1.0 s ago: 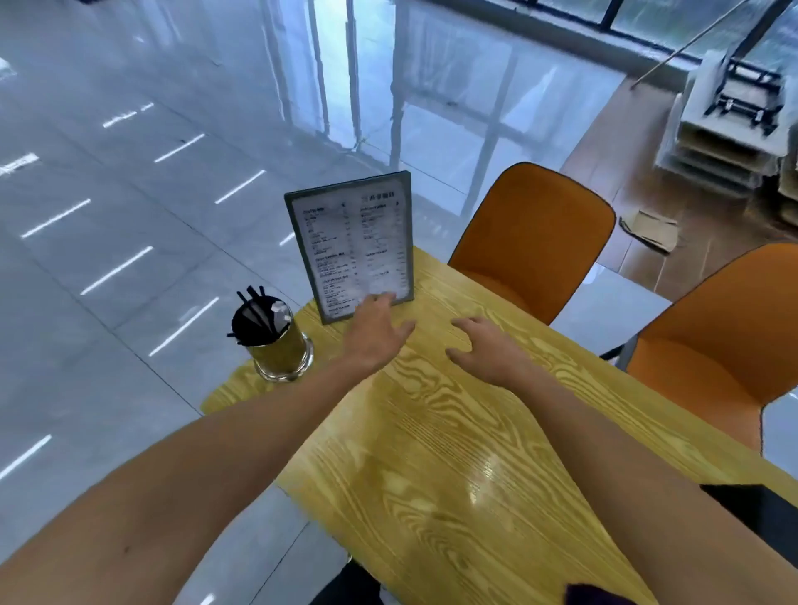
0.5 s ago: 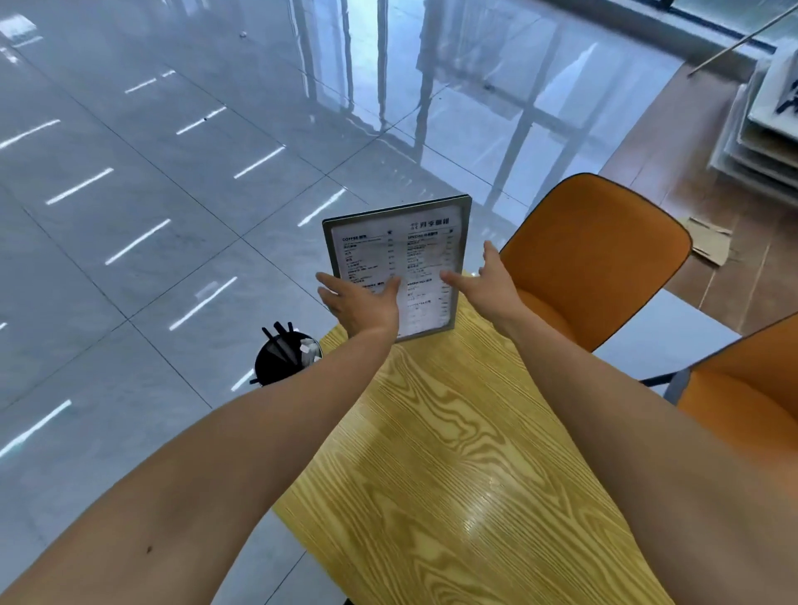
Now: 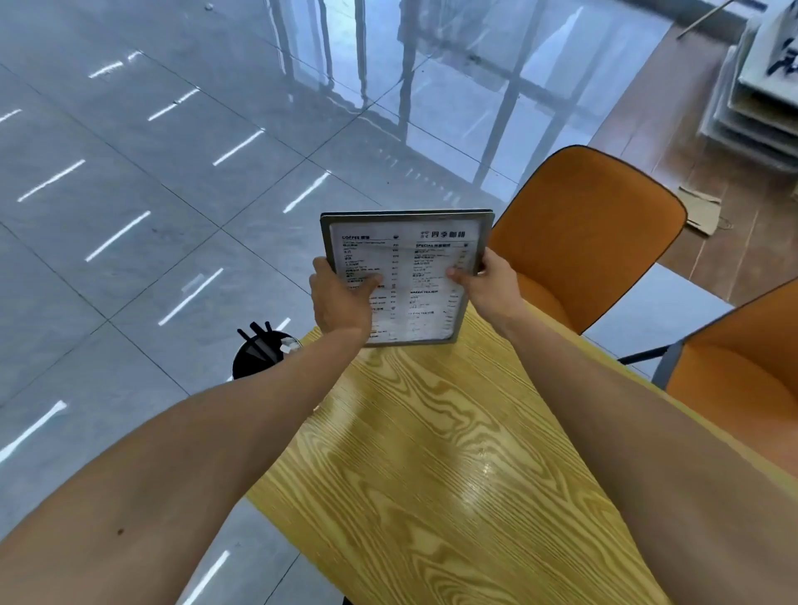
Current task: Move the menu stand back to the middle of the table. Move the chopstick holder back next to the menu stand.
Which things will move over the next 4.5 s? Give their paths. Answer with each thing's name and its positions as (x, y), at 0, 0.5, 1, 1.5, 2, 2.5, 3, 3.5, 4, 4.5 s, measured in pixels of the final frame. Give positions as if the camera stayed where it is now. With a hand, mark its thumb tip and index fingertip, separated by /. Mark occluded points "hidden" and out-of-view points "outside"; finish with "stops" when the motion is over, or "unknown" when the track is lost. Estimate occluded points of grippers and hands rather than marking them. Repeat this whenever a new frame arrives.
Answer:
framed menu stand: (405, 277) (561, 384) (695, 500) (753, 551) (757, 551) (754, 550) (736, 538) stops
metal holder with black chopsticks: (266, 359) (266, 359) (266, 359) (266, 359) (266, 359) (266, 359) (266, 359) (266, 359) (323, 368) (490, 415)
left hand: (381, 273)/(342, 270) (541, 376)/(502, 355) (684, 491)/(634, 453) (746, 541)/(692, 493) (750, 548)/(687, 489) (697, 532)/(664, 472) (464, 411)/(438, 384) (271, 411)/(195, 362) (316, 400)/(291, 359) (496, 451)/(477, 392)
right hand: (452, 270)/(458, 255) (622, 395)/(627, 380) (781, 537)/(791, 520) outside outside outside (491, 467)/(512, 433) (298, 410)/(328, 335) (319, 397)/(326, 348) (504, 443)/(528, 409)

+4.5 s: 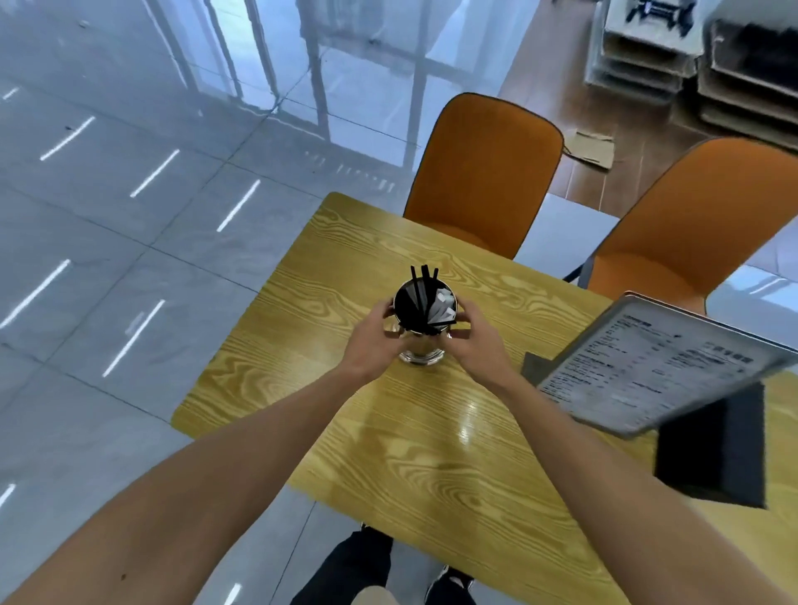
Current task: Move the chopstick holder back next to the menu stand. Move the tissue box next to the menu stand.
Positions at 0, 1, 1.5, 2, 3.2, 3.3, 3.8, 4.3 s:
metal holder with black chopsticks: (424, 319) (508, 351) stops
black tissue box: (713, 447) (713, 447) (713, 447) (713, 447) (734, 462) (732, 461) (722, 460) (712, 455)
left hand: (428, 337)/(406, 300) (500, 368)/(491, 330) (495, 373)/(475, 352) (604, 453)/(573, 433) (718, 477)/(673, 445) (717, 484)/(674, 452) (701, 479)/(680, 455) (683, 481)/(664, 452)
right hand: (432, 328)/(443, 293) (515, 367)/(535, 359) (555, 387)/(552, 402) (733, 412)/(737, 418) (749, 507)/(731, 481) (737, 503)/(725, 475) (766, 483)/(788, 488) (757, 483)/(774, 484)

